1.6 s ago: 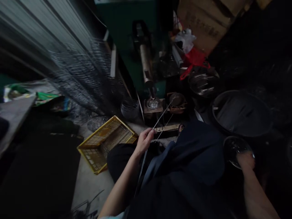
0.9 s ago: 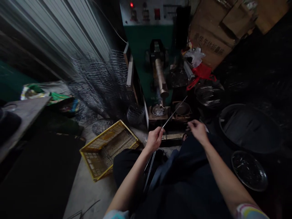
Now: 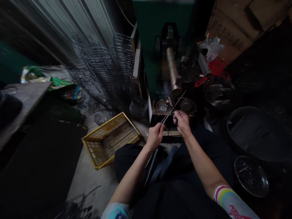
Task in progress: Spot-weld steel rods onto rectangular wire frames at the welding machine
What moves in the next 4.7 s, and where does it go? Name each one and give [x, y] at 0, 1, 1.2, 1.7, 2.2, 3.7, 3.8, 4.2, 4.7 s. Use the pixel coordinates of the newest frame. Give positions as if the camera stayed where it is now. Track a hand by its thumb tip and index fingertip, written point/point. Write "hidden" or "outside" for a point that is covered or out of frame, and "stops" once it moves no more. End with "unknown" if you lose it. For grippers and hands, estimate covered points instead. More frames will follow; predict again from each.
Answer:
rectangular wire frame with crossbar: [172, 110] [170, 107] [172, 106] [175, 104] [179, 114] hidden hidden hidden hidden
bunch of wire frames: [151, 164] [151, 164] [151, 164] [151, 164] [151, 164] [144, 172] [146, 171] [150, 168] [150, 178]
small metal pin: [173, 111] [172, 107] [173, 107] [176, 104] hidden hidden hidden hidden hidden
left hand: [163, 126]/[165, 129] [162, 122]/[164, 126] [164, 120]/[165, 125] [166, 115]/[167, 120] [166, 123]/[166, 126] [125, 200]/[124, 208] [125, 197]/[123, 206] [135, 186]/[133, 191] [134, 200]/[133, 207]
right hand: [175, 112]/[175, 115] [173, 108]/[174, 112] [175, 106]/[176, 111] [176, 103]/[177, 107] unknown

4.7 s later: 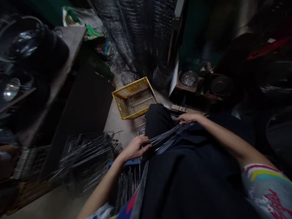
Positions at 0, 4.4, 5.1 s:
rectangular wire frame: hidden [169, 103] [211, 142]
left hand: [151, 146]/[149, 150] [167, 97]/[165, 98] [170, 129]/[169, 124]

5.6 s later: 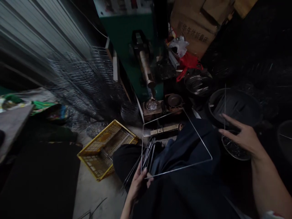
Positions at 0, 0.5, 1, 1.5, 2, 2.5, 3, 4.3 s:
rectangular wire frame: [172, 142] [168, 130] [166, 131] [166, 129] [166, 127] [166, 127] [164, 126] [146, 85]
straight steel rod: [225, 108] [174, 125] [163, 130] [165, 129] [165, 126] [165, 125] [164, 125] [145, 84]
left hand: [148, 166]/[144, 156] [148, 157]/[141, 148] [147, 160]/[140, 150] [145, 162]/[137, 151] [145, 159]/[137, 149] [145, 159]/[137, 151] [146, 157]/[137, 149] [133, 102]/[126, 98]
right hand: [220, 130]/[224, 115] [178, 150]/[170, 134] [172, 158]/[165, 140] [177, 160]/[166, 141] [177, 156]/[167, 139] [178, 157]/[168, 140] [177, 154]/[167, 137] [158, 98]/[157, 87]

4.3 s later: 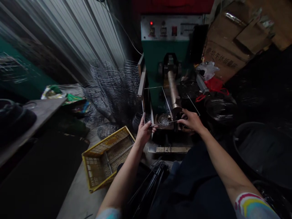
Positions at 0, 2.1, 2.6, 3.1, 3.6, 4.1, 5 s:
rectangular wire frame: [169, 106] hidden hidden hidden [183, 132] [175, 131] [171, 126]
small metal pin: hidden hidden [280, 206] [243, 185] [184, 134] [176, 131] [174, 127]
right hand: [178, 122]/[180, 110] [266, 190]/[266, 192] [287, 204]/[286, 202] [247, 183]/[241, 180] [185, 134]/[184, 138] [177, 131]/[178, 135] [175, 127]/[176, 130]

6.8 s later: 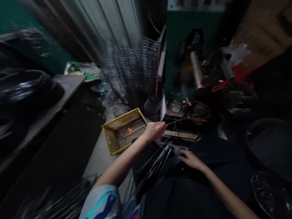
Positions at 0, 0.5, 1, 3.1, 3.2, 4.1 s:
rectangular wire frame: [173, 120] [99, 128] hidden hidden hidden hidden
rectangular wire frame: hidden hidden hidden [203, 166] [199, 164] [189, 146]
left hand: [165, 127]/[162, 131] [98, 133]/[104, 134] [128, 154]/[125, 159] [173, 178]/[169, 163] [170, 175]/[166, 161] [163, 166]/[156, 151]
right hand: [179, 157]/[179, 159] [177, 158]/[177, 160] [188, 149]/[188, 149] [270, 170]/[273, 158] [276, 173]/[278, 159] [208, 178]/[203, 155]

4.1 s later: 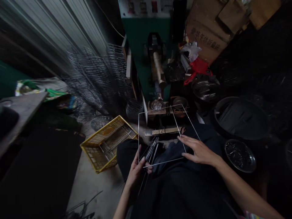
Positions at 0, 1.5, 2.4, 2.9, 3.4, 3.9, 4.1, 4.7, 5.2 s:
rectangular wire frame: [168, 134] [170, 132] [173, 130] [173, 129] [172, 127] [168, 120] [164, 100] [156, 86] [156, 84]
straight steel rod: [178, 129] [166, 130] [169, 131] [170, 129] [169, 127] [167, 119] [163, 100] [155, 84] [154, 83]
left hand: [145, 158]/[139, 148] [149, 156]/[142, 146] [149, 156]/[142, 145] [149, 156]/[142, 146] [148, 154]/[141, 145] [150, 146]/[142, 137] [148, 119]/[140, 112] [143, 101]/[137, 97] [142, 99]/[136, 95]
right hand: [184, 155]/[178, 137] [172, 159]/[166, 139] [178, 162]/[169, 143] [179, 161]/[170, 141] [178, 158]/[169, 139] [175, 147]/[170, 130] [169, 121]/[167, 107] [166, 99]/[167, 89] [165, 97]/[166, 89]

